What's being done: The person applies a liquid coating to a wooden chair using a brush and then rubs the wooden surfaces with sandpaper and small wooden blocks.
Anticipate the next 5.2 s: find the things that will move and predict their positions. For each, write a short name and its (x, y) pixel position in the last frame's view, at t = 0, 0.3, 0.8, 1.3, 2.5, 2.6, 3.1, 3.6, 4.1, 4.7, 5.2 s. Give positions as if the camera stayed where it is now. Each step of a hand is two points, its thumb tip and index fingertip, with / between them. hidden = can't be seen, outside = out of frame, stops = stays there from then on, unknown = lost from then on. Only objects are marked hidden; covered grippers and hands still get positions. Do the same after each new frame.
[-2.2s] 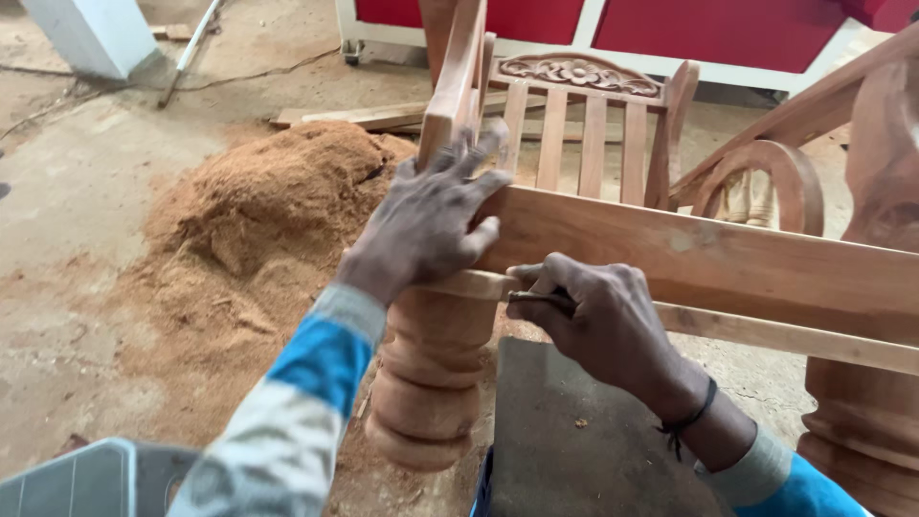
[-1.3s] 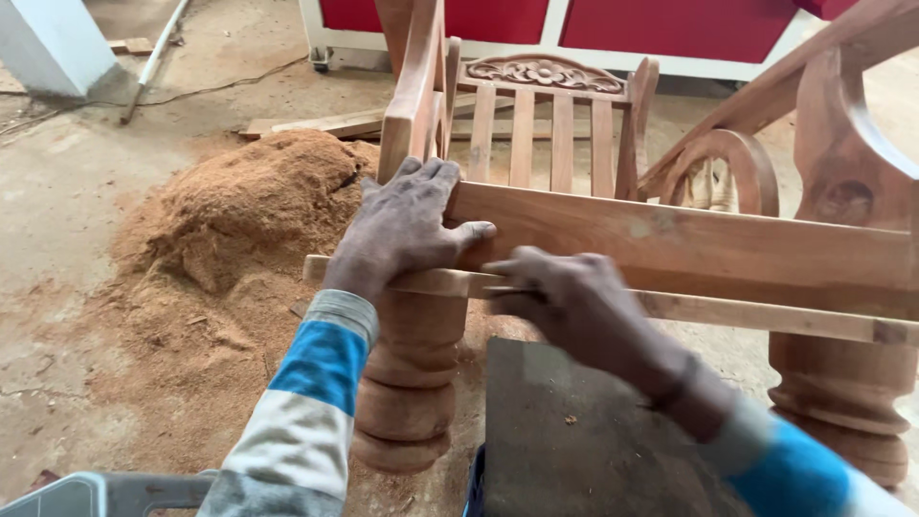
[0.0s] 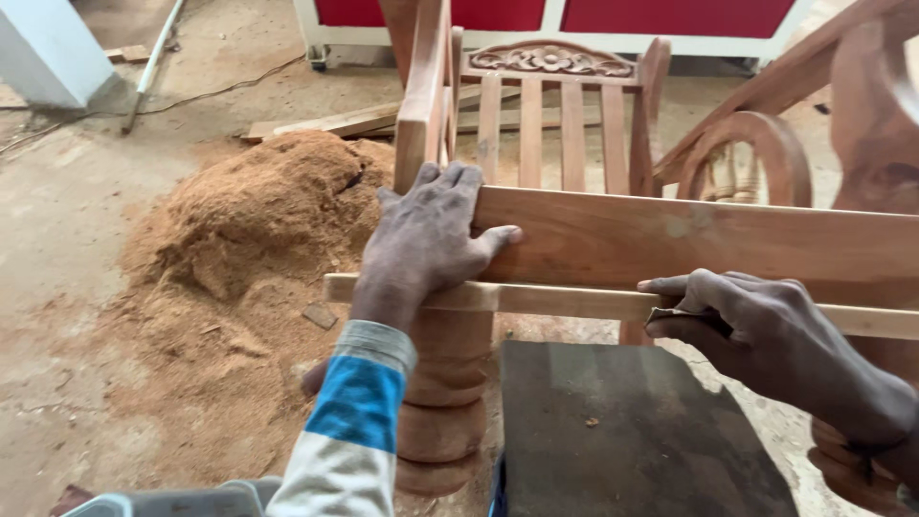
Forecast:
carved wooden armchair: (632, 218) (632, 218) (632, 218) (632, 218) (635, 222) (627, 224) (625, 217) (643, 212) (623, 209) (615, 214) (599, 210)
folded brown sandpaper piece: (678, 316) (515, 298) (523, 301) (680, 315) (725, 241) (721, 245) (719, 238) (727, 229) (727, 234) (732, 230) (734, 225)
left hand: (518, 232)/(477, 164) (513, 236)/(478, 185) (506, 233)/(472, 181) (508, 231)/(472, 184) (495, 214)/(455, 177) (522, 244)/(477, 190) (771, 396)/(777, 304) (575, 338)/(529, 268) (615, 330)/(582, 255) (467, 350)/(409, 332) (427, 345)/(378, 335)
right hand: (642, 326)/(647, 292) (519, 309)/(535, 292) (516, 312)/(518, 289) (657, 328)/(655, 292) (748, 183)/(762, 191) (746, 184)/(761, 192) (737, 183)/(750, 180) (737, 176)/(748, 182) stops

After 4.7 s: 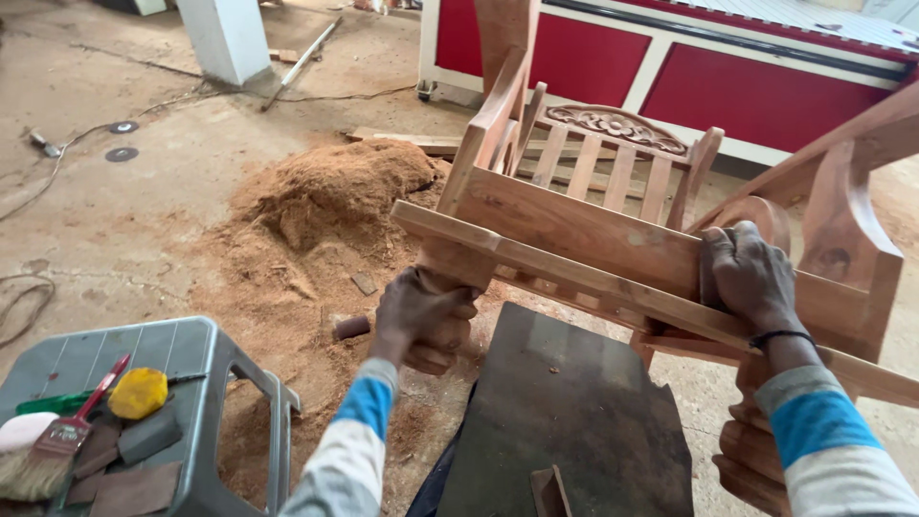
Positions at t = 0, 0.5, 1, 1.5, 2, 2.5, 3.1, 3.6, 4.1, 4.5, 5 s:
carved wooden armchair: (610, 230) (597, 224) (613, 225) (609, 215) (603, 232) (606, 244) (581, 234) (598, 228) (634, 241) (633, 246) (647, 239)
folded brown sandpaper piece: (711, 276) (714, 273) (717, 270) (718, 264) (707, 274) (643, 368) (542, 432) stops
red-handled paintbrush: (65, 434) (65, 434) (65, 434) (65, 434) (65, 434) (65, 434) (65, 434) (65, 434) (142, 355) (314, 252) (671, 213)
left hand: (472, 300)/(432, 285) (444, 289)/(408, 280) (474, 323)/(417, 259) (467, 295)/(424, 268) (477, 297)/(422, 276) (470, 291)/(427, 275) (474, 300)/(429, 281) (252, 319)/(245, 323) (119, 367)/(106, 367) (283, 244)/(272, 249) (642, 212)/(623, 212)
right hand: (715, 229)/(730, 239) (716, 227)/(732, 238) (718, 227)/(735, 240) (720, 221)/(737, 230) (722, 243)/(736, 252) (630, 317)/(642, 315) (672, 242)/(668, 257) (647, 249)/(667, 247) (645, 248)/(663, 240) (651, 253)/(667, 247) (661, 258)/(654, 246)

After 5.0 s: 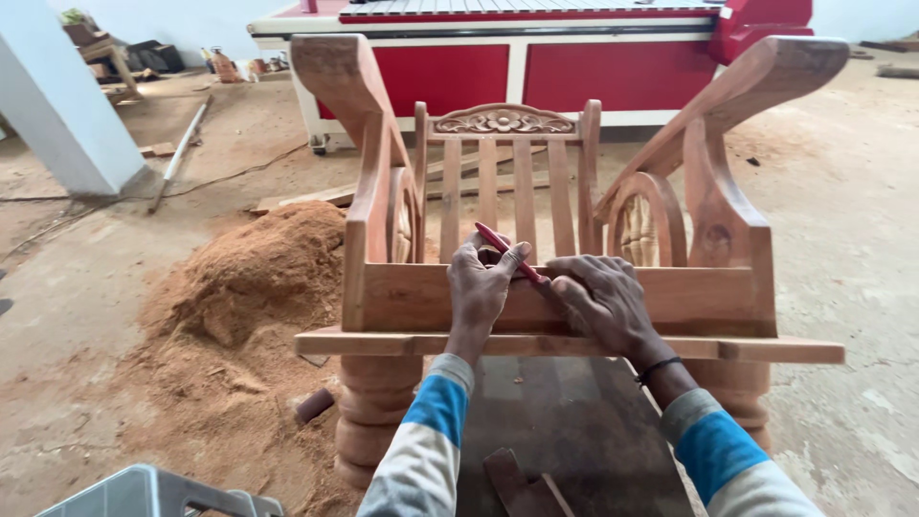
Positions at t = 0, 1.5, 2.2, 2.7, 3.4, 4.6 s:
carved wooden armchair: (538, 273) (523, 288) (523, 288) (517, 291) (536, 297) (525, 295)
red-handled paintbrush: (534, 277) (448, 352) (310, 430) outside (268, 299) (171, 184)
left hand: (528, 241)/(512, 244) (412, 391)/(324, 359) (409, 396)/(323, 368) (408, 400)/(320, 372) (412, 396)/(325, 373) (413, 403)/(325, 359)
right hand: (561, 281)/(553, 266) (514, 318)/(500, 298) (418, 382)/(402, 372) (283, 291)/(287, 281) (378, 292)/(397, 280) (340, 254)/(334, 252)

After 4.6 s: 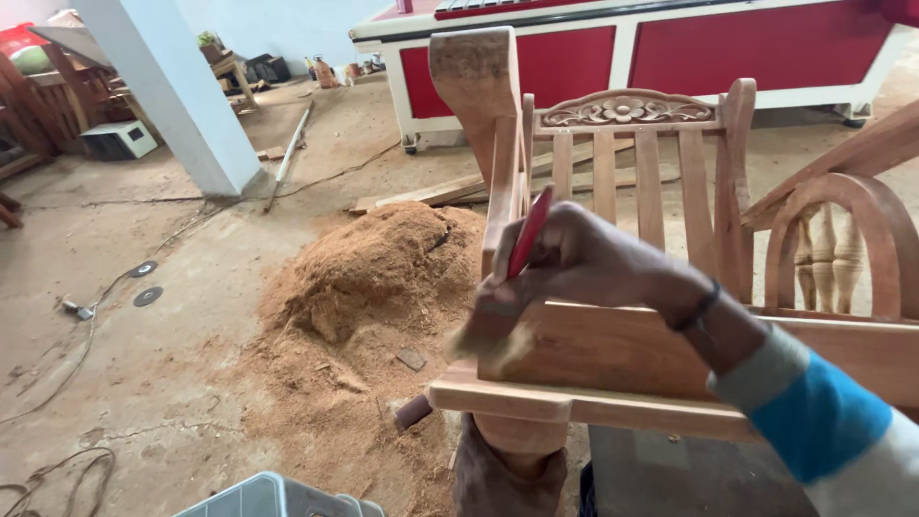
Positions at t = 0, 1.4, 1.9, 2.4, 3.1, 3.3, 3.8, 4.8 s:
carved wooden armchair: (704, 330) (691, 323) (697, 318) (697, 317) (716, 312) (699, 306) (693, 305) (670, 309)
red-handled paintbrush: (505, 287) (582, 335) (595, 407) (621, 465) outside (627, 480) outside outside
left hand: (561, 450)/(459, 391) (559, 443)/(459, 396) (562, 439)/(462, 400) (559, 440)/(465, 403) (561, 433)/(459, 399) (550, 442)/(470, 390) (544, 437)/(461, 388) (541, 406)/(455, 363)
right hand: (498, 286)/(491, 284) (571, 344)/(575, 358) (576, 409)/(574, 417) (611, 470)/(613, 470) outside (641, 508)/(637, 497) (894, 490)/(884, 482) outside

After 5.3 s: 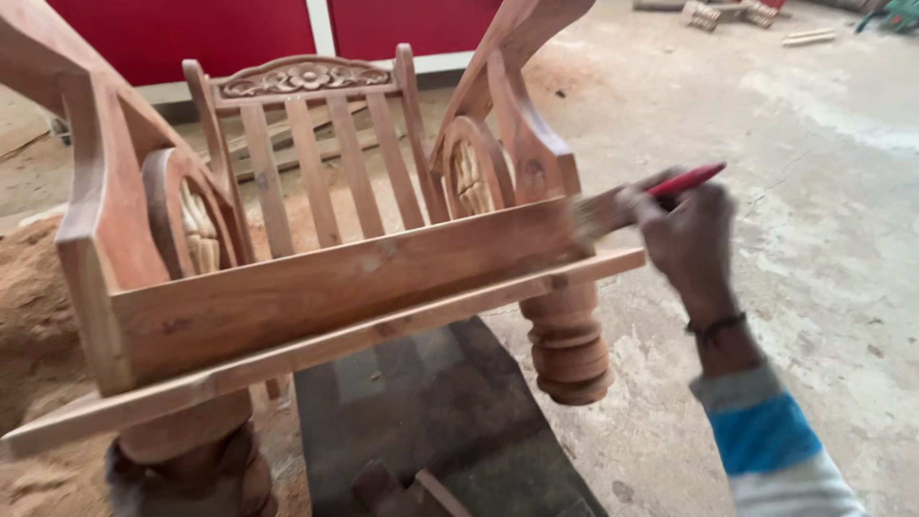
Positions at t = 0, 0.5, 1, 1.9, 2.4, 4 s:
red-handled paintbrush: (632, 201) (527, 238) (575, 133) (636, 169) (165, 336) hidden
left hand: (243, 394)/(119, 389) (250, 391)/(124, 389) (251, 391)/(123, 392) (262, 412)/(131, 418) (259, 408)/(128, 415) (270, 404)/(140, 422)
right hand: (619, 209)/(617, 214) (558, 206)/(551, 209) (562, 155)/(561, 155) (635, 159)/(630, 164) (169, 349)/(160, 356) unknown

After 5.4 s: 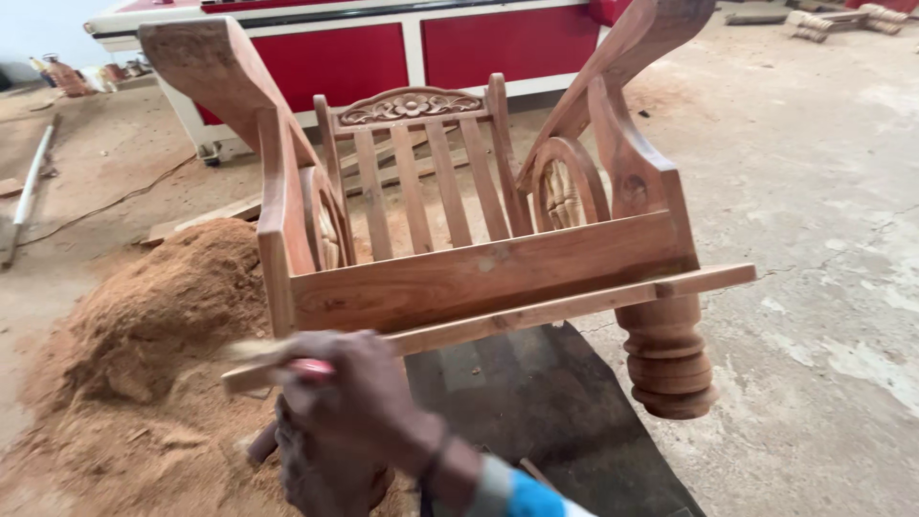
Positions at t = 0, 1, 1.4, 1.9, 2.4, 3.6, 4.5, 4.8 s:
red-handled paintbrush: (284, 362) (374, 395) (224, 381) (741, 285) (668, 336) (699, 254) (705, 261) (697, 261)
left hand: (375, 393)/(272, 392) (379, 389)/(273, 389) (376, 391)/(281, 392) (368, 387)/(274, 383) (370, 391)/(271, 384) (380, 397)/(287, 396) (387, 398)/(303, 398) (385, 400)/(301, 401)
right hand: (309, 356)/(291, 357) (393, 413)/(390, 408) (224, 369)/(225, 363) (750, 280)/(750, 285) (681, 353)/(676, 345) (725, 262)/(722, 265) (730, 298)/(702, 301) (718, 290)/(693, 300)

